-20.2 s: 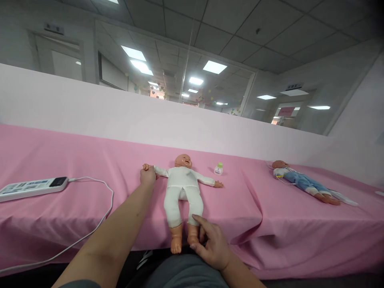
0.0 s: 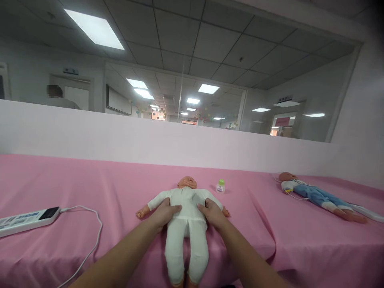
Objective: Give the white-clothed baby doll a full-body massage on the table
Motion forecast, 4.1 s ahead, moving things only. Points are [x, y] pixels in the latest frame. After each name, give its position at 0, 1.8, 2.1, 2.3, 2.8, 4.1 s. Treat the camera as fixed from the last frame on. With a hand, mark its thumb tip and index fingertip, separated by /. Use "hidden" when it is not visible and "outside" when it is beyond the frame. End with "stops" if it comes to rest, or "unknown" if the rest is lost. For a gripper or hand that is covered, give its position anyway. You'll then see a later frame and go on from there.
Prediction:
baby doll in white clothes: [187, 214] [191, 226] [193, 230] [195, 231] [192, 228] [190, 228]
left hand: [182, 206]/[181, 203] [185, 184]/[182, 184] [188, 188]/[183, 186] [188, 188]/[184, 186] [186, 185]/[184, 185] [183, 186]/[184, 185]

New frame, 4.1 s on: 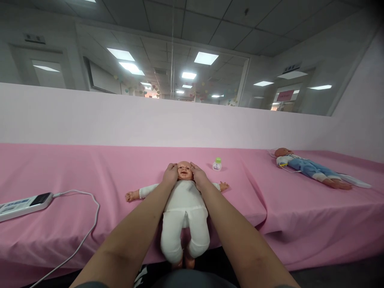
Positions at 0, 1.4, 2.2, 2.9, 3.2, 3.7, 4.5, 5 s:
left hand: [178, 167]/[178, 165] [181, 165]/[178, 165] [180, 165]/[179, 166] [182, 165]/[179, 165] [176, 167]/[178, 168] [183, 173]/[178, 166] [183, 172]/[179, 165] [178, 169]/[178, 165]
right hand: [189, 167]/[190, 162] [188, 165]/[190, 163] [188, 166]/[190, 163] [189, 165]/[191, 165] [192, 168]/[190, 166] [184, 178]/[191, 164] [187, 174]/[193, 166] [190, 172]/[190, 167]

